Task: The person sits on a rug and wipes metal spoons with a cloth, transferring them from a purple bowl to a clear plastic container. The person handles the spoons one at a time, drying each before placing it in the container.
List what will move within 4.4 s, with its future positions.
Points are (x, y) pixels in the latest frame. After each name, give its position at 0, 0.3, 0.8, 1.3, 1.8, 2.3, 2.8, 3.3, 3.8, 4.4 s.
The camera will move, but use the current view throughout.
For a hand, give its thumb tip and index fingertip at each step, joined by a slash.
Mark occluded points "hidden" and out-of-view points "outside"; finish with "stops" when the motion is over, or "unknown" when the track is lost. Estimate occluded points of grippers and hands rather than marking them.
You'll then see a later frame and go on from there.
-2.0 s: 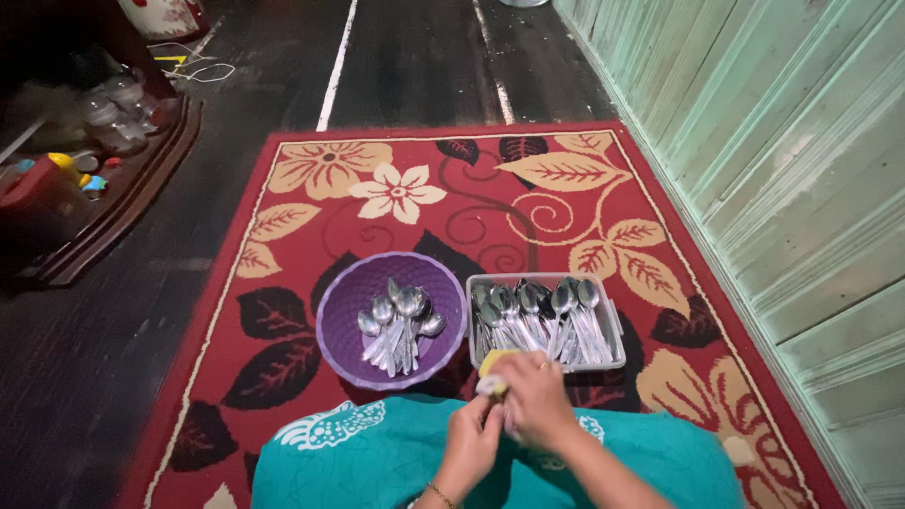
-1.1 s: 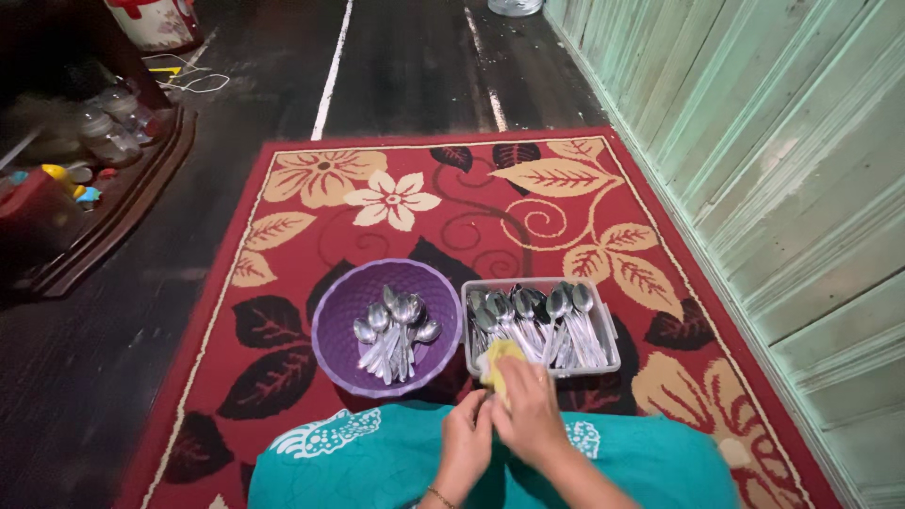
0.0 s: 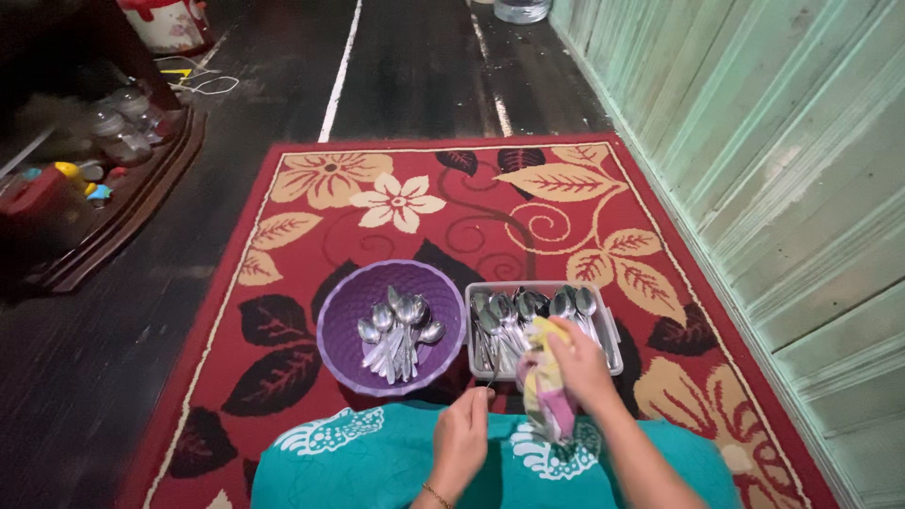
yellow and pink cloth: (546, 385) (502, 371) (517, 352) (489, 380) (507, 359) (509, 429) (530, 440) (508, 459) (522, 461) (510, 474)
metal spoon: (495, 375) (501, 353) (505, 388) (499, 362) (495, 390) (506, 361) (511, 355) (489, 371) (492, 375) (472, 381)
left hand: (483, 390)/(490, 391) (494, 400)/(497, 404) (496, 414)/(503, 410) (484, 405)/(490, 405) (489, 409)/(497, 407) (491, 404)/(493, 376) (494, 393)/(479, 355) (486, 350)/(495, 358) (487, 350)/(498, 353) (462, 336)/(472, 334)
right hand: (547, 339)/(547, 321) (510, 397)/(498, 372) (514, 374)/(510, 358) (495, 396)/(495, 382) (509, 373)/(509, 359) (496, 387)/(480, 387) (506, 382)/(498, 383) (485, 403)/(470, 400) (486, 411)/(482, 415) (473, 430)/(472, 425)

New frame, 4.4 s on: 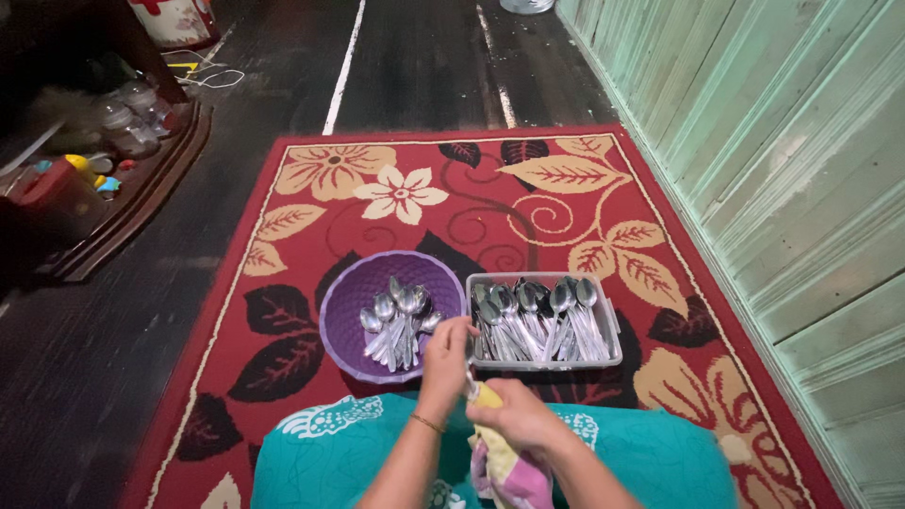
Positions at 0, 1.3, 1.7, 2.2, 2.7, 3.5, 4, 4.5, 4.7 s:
yellow and pink cloth: (506, 458) (495, 362) (507, 346) (493, 364) (491, 377) (500, 357) (513, 342) (494, 355) (507, 374)
metal spoon: (471, 368) (497, 389) (503, 384) (496, 392) (501, 360) (493, 389) (500, 378) (495, 392) (494, 373)
left hand: (461, 323)/(471, 322) (494, 401)/(506, 400) (498, 406)/(507, 410) (490, 399)/(503, 406) (493, 402)/(504, 405) (491, 401)/(499, 405) (492, 401)/(500, 404) (496, 402)/(498, 391) (494, 398)/(498, 390)
right hand: (471, 415)/(470, 410) (500, 379)/(493, 360) (512, 365)/(504, 348) (502, 384)/(494, 363) (498, 391)/(492, 376) (505, 375)/(504, 363) (520, 351)/(521, 336) (505, 370)/(495, 356) (508, 353)/(499, 341)

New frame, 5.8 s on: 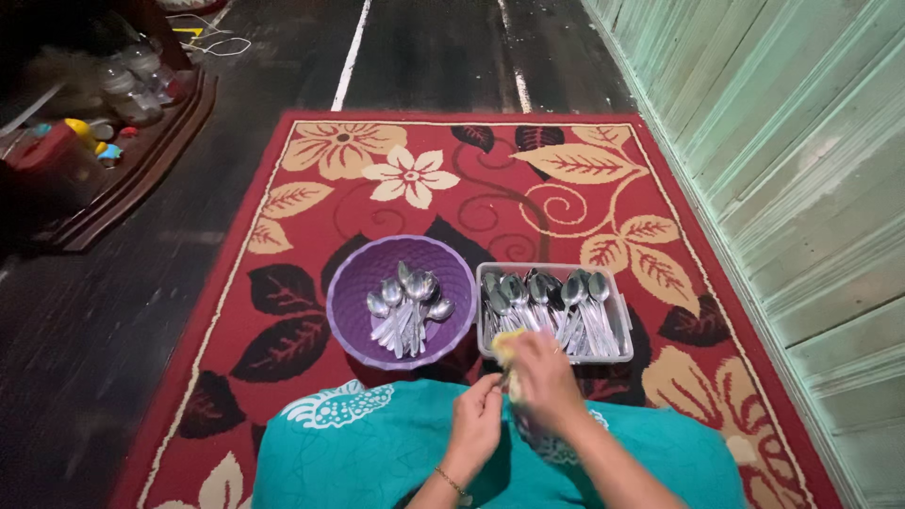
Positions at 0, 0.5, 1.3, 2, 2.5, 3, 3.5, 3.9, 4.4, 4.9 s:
yellow and pink cloth: (509, 361) (526, 379) (501, 366) (515, 385) (508, 378) (511, 387) (514, 383) (518, 386) (513, 382) (506, 382)
right hand: (520, 361)/(509, 340) (524, 339)/(515, 323) (508, 377)/(499, 357) (520, 340)/(514, 323) (512, 351)/(502, 332) (518, 352)/(514, 333) (515, 353)/(506, 337) (522, 338)/(518, 316) (516, 354)/(504, 330) (510, 379)/(493, 354)

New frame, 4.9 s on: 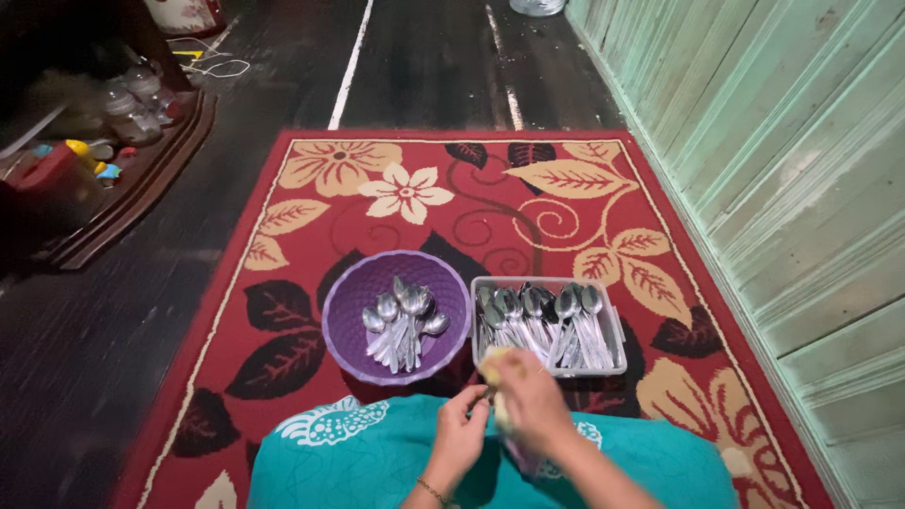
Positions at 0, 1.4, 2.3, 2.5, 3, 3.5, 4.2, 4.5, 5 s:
yellow and pink cloth: (501, 396) (499, 405) (496, 379) (537, 387) (518, 400) (526, 399) (511, 429) (527, 431) (519, 451)
metal spoon: (489, 392) (501, 352) (495, 400) (506, 377) (503, 388) (506, 381) (490, 374) (517, 357) (483, 366)
left hand: (487, 398)/(492, 390) (485, 396)/(493, 386) (491, 403)/(495, 396) (492, 395)/(498, 404) (494, 406)/(496, 392) (497, 408)/(502, 395) (499, 389)/(496, 375) (504, 401)/(513, 382) (474, 326)/(484, 332)
right hand: (505, 393)/(488, 368) (500, 385)/(491, 366) (509, 385)/(500, 363) (541, 336)/(537, 321) (519, 360)/(509, 341) (525, 350)/(516, 337) (511, 378)/(495, 375) (517, 377)/(506, 375) (491, 408)/(492, 402)

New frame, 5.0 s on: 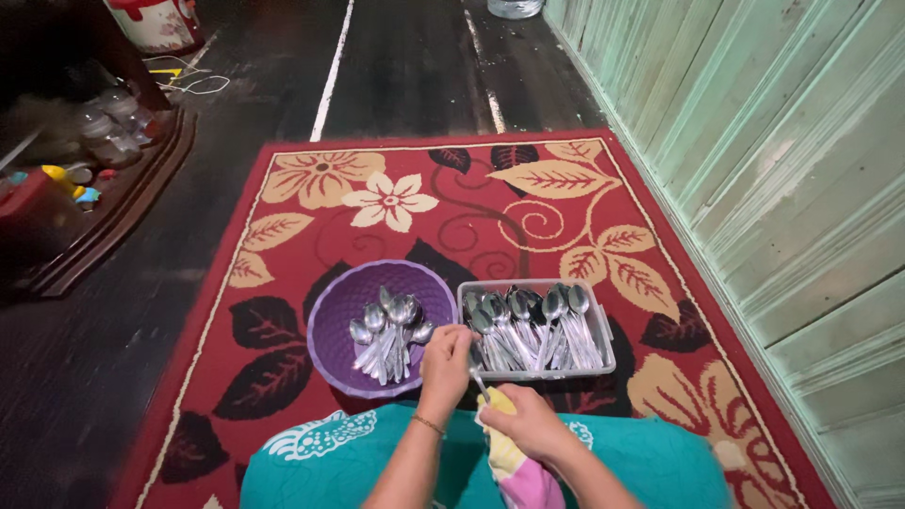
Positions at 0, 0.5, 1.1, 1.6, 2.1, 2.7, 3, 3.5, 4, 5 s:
yellow and pink cloth: (515, 457) (514, 457) (518, 441) (533, 417) (554, 419) (558, 419) (564, 409) (527, 396) (518, 398) (520, 411)
metal spoon: (475, 373) (470, 365) (416, 330) (405, 333) hidden hidden hidden hidden hidden hidden
metal spoon: hidden hidden hidden hidden hidden hidden (536, 310) (523, 347) (506, 407) (502, 404)
left hand: (464, 333)/(475, 339) (451, 313)/(461, 319) (391, 272)/(401, 279) (403, 311)/(397, 302) (541, 328)/(529, 326) (553, 345)/(543, 343) (530, 328)/(532, 332) (507, 388)/(513, 379) (500, 419)/(506, 409) (496, 417)/(505, 405)
right hand: (485, 415)/(486, 409) (483, 414)/(486, 413) (495, 411)/(495, 414) (518, 390)/(515, 395) (554, 388)/(552, 385) (567, 396)/(557, 384) (574, 386)/(562, 372) (532, 371)/(527, 353) (519, 375)/(513, 361) (518, 383)/(512, 369)

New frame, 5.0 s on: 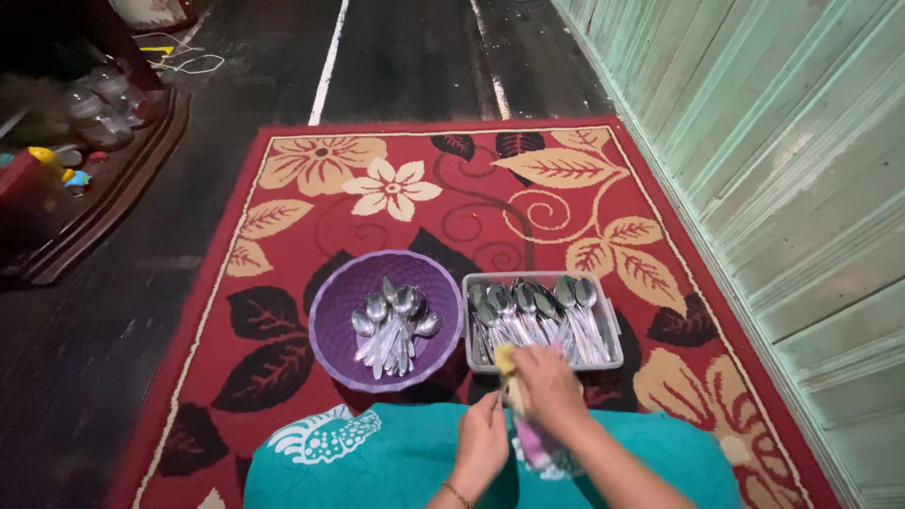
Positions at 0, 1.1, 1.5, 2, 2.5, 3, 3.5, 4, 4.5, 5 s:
yellow and pink cloth: (522, 403) (513, 402) (533, 378) (514, 391) (524, 398) (520, 430) (518, 445) (515, 445) (511, 450) (533, 425)
metal spoon: (502, 394) (500, 395) (502, 360) (495, 387) (495, 373) (503, 356) (492, 367) (488, 358) (475, 344) (469, 329)
left hand: (497, 408)/(505, 396) (495, 406)/(503, 399) (495, 395)/(500, 392) (492, 396)/(499, 383) (490, 403)/(486, 372) (487, 369)/(480, 347) (491, 334)/(500, 339) (477, 314)/(487, 320) (470, 309)/(471, 302) (469, 348)/(486, 352)
right hand: (519, 374)/(513, 361) (509, 388)/(501, 370) (538, 334)/(523, 315) (515, 366)/(499, 349) (535, 350)/(519, 346) (506, 378)/(499, 380) (496, 403)/(492, 403) (492, 401)/(489, 399) (491, 407)/(489, 407) (543, 371)/(536, 350)

